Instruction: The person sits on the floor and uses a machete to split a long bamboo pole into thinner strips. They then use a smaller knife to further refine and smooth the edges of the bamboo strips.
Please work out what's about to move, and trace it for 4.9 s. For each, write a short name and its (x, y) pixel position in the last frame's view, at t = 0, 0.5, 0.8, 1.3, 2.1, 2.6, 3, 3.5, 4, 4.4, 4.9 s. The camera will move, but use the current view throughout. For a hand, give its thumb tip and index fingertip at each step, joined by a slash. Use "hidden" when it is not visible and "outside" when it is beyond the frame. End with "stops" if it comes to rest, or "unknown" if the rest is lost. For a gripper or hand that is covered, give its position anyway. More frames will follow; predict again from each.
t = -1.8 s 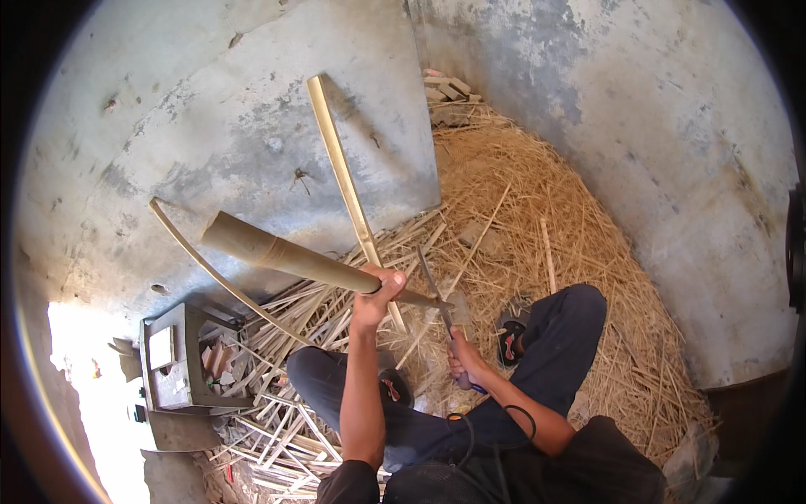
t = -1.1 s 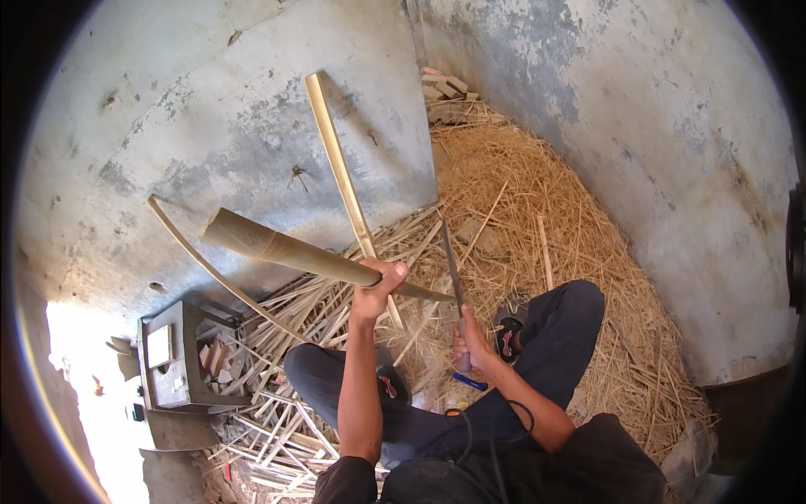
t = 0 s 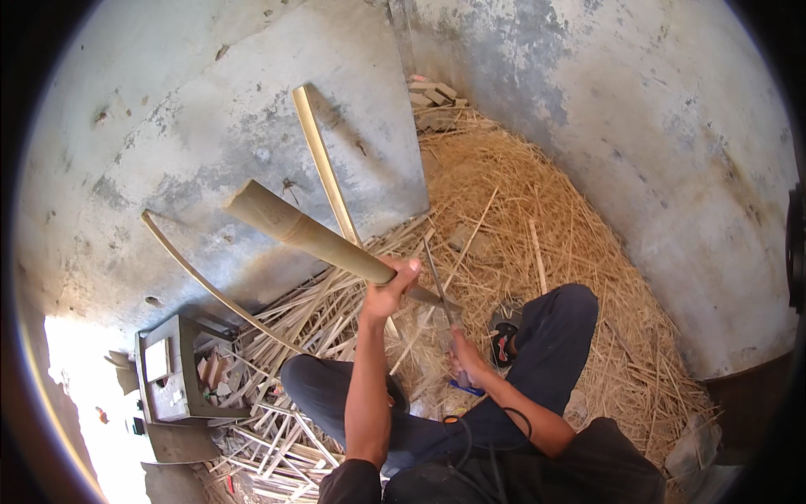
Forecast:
wide split bamboo pole: (355, 260) (359, 256) (354, 257) (361, 250) (348, 247) (341, 262) (349, 279) (341, 278) (345, 278) (350, 283) (350, 289)
machete: (441, 292) (436, 289) (438, 281) (498, 213) (457, 295) (447, 301) (429, 280) (415, 309) (416, 306) (430, 248) (423, 316)
left hand: (419, 255)/(403, 288) (422, 253)/(407, 288) (418, 256)/(404, 289) (428, 254)/(409, 288) (405, 253)/(394, 288) (391, 266)/(385, 299) (393, 281)/(393, 310) (341, 306)/(344, 248) (270, 227)/(318, 231) (283, 232)/(330, 245) (296, 238)/(336, 251)
right hand: (455, 322)/(452, 350) (455, 324)/(462, 350) (457, 323)/(459, 349) (497, 273)/(475, 303) (463, 330)/(457, 353) (447, 351)/(451, 356) (424, 346)/(434, 351) (425, 357)/(427, 363) (426, 356)/(433, 361) (422, 330)/(432, 335) (430, 360)/(438, 363)

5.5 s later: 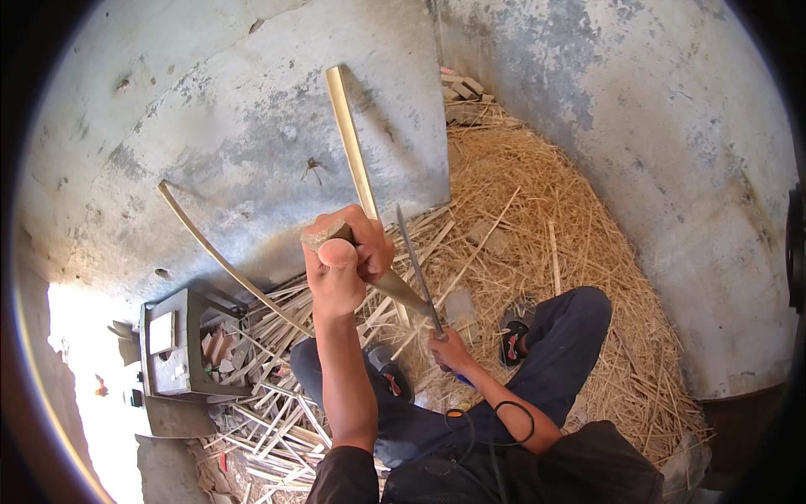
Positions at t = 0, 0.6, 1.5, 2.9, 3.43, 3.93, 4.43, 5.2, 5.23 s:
wide split bamboo pole: (388, 282) (368, 296) (352, 299) (342, 316) (322, 372) (375, 321) (403, 279) (454, 259) (452, 263)
machete: (419, 277) (435, 308) (436, 316) (438, 332) (433, 296) (455, 223) (457, 208) (399, 282) (411, 260)
left hand: (320, 253)/(361, 256) (274, 283)/(319, 276) (240, 299)/(289, 289) (221, 343)/(270, 326) (170, 483)/(178, 468) (239, 455)/(245, 458) (385, 345)/(362, 331) (413, 355)/(406, 365) (412, 357)/(406, 367)
right hand: (429, 345)/(432, 349) (436, 354)/(441, 357) (438, 362)/(442, 366) (438, 367)/(440, 372) (445, 346)/(451, 344) (459, 297)/(464, 293) (463, 287)/(471, 282) (505, 273)/(503, 259) (513, 258)/(511, 245)

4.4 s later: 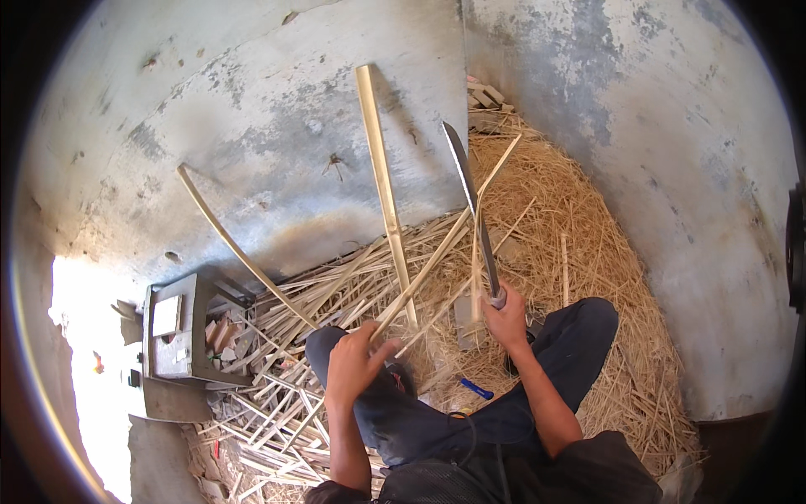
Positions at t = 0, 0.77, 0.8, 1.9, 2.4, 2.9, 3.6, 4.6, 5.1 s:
wide split bamboo pole: (419, 280) (470, 264) (469, 267) (474, 282) (430, 289) (459, 272) (486, 257) (482, 259) (487, 247)
machete: (476, 214) (415, 283) (428, 263) (513, 167) (570, 163) (553, 168) (508, 186) (519, 198) (381, 324)
left hand: (397, 344)/(375, 329) (424, 356)/(415, 365) (423, 358)/(415, 367) (420, 381)/(414, 399) (389, 365)/(397, 399) (411, 348)/(427, 385) (434, 349)/(445, 380) (448, 354)/(436, 362) (457, 353)/(431, 337)
right hand: (477, 292)/(484, 289) (519, 281)/(518, 267) (527, 267)/(526, 254) (565, 219)/(563, 209) (582, 216)/(593, 226) (520, 274)/(514, 258) (461, 322)/(474, 294) (503, 303)/(492, 291) (469, 352)/(495, 320)

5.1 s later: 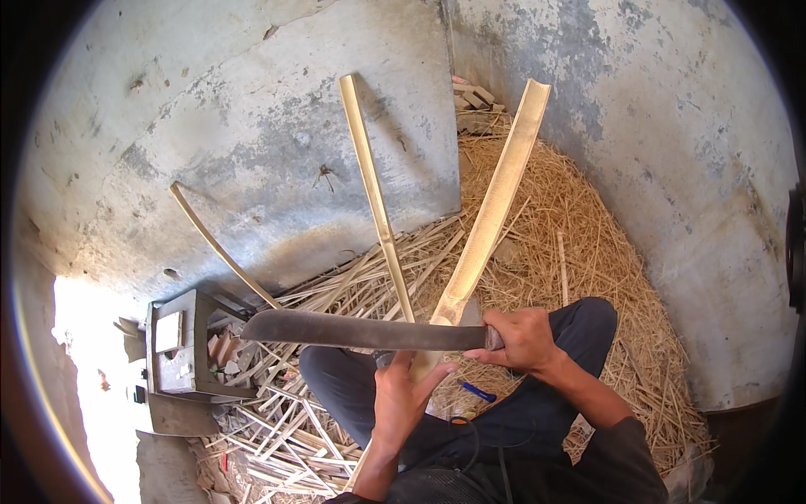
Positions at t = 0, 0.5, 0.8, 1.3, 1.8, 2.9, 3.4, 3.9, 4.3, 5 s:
wide split bamboo pole: (477, 252) (469, 279) (480, 256) (470, 256) (471, 267) (471, 264) (472, 257) (438, 298) (385, 298) (423, 270)
machete: (375, 334) (459, 179) (383, 320) (399, 279) (444, 236) (399, 291) (389, 313) (503, 149) (500, 220) (489, 319)
left hand: (451, 360)/(425, 345) (446, 380)/(424, 378) (453, 364)/(436, 355) (448, 363)/(439, 357) (442, 370)/(432, 376) (452, 356)/(428, 359) (448, 357)/(431, 360) (411, 399)/(402, 407) (366, 390)/(387, 410) (382, 354)/(420, 393)
right hand: (464, 359)/(490, 325) (511, 276)/(529, 271) (469, 341)/(492, 315) (471, 328)/(490, 307) (496, 296)/(508, 276) (463, 337)/(483, 317) (466, 335)/(482, 309) (511, 203)/(529, 219) (495, 250)/(496, 268) (462, 377)/(468, 369)

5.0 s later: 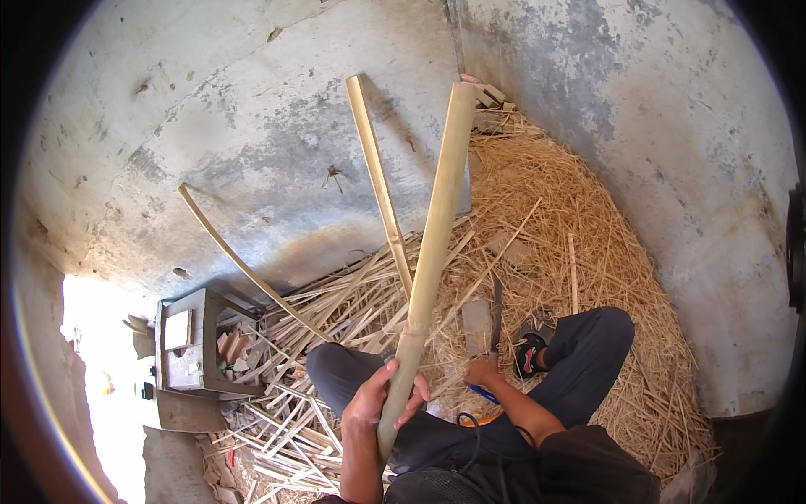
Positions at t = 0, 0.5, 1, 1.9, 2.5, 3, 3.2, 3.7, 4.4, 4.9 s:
wide split bamboo pole: (428, 275) (425, 258) (432, 264) (442, 284) (465, 277) (397, 273) (379, 282) (440, 265) (463, 262) (468, 268)
blue utility knife: (484, 393) (484, 393) (481, 403) (509, 232) (505, 256) (521, 217) (529, 248) (482, 334) (475, 331) (491, 312)
left hand: (386, 359)/(424, 397) (386, 354)/(407, 385) (387, 353)/(407, 384) (399, 367)/(431, 405) (421, 363)/(446, 381) (410, 365)/(399, 357) (397, 359)/(388, 357) (435, 358)/(420, 350) (453, 357)/(436, 347) (452, 361)/(432, 354)
right hand: (469, 378)/(475, 370) (471, 405)/(476, 396) (472, 393)/(469, 392) (508, 212)/(486, 210) (488, 229)/(475, 224) (525, 214)/(524, 212) (542, 233)/(518, 226) (473, 346)/(476, 323) (468, 345)/(476, 322) (485, 322)/(494, 301)

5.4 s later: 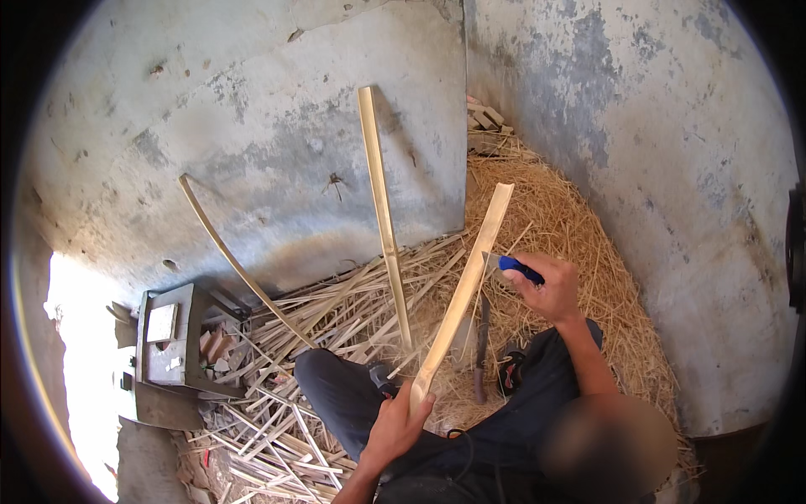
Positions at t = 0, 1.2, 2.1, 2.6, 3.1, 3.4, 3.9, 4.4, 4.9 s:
wide split bamboo pole: (458, 305) (450, 271) (466, 276) (483, 308) (466, 277) (471, 277) (466, 281) (462, 288) (462, 289)
blue utility knife: (514, 266) (457, 348) (473, 338) (564, 250) (474, 348) (464, 352) stops
left hand: (430, 396)/(418, 390) (430, 372)/(424, 361) (448, 372)/(423, 365) (444, 400)/(426, 396) (442, 371)/(436, 359) (451, 370)/(437, 360) (443, 370)/(427, 372) (436, 377)/(420, 377) (432, 382)/(415, 385)
right hand: (504, 276)/(512, 259) (449, 362)/(455, 339) (462, 351)/(471, 331) (550, 253)/(556, 245) (464, 361)/(472, 339) (456, 365)/(466, 345) stops

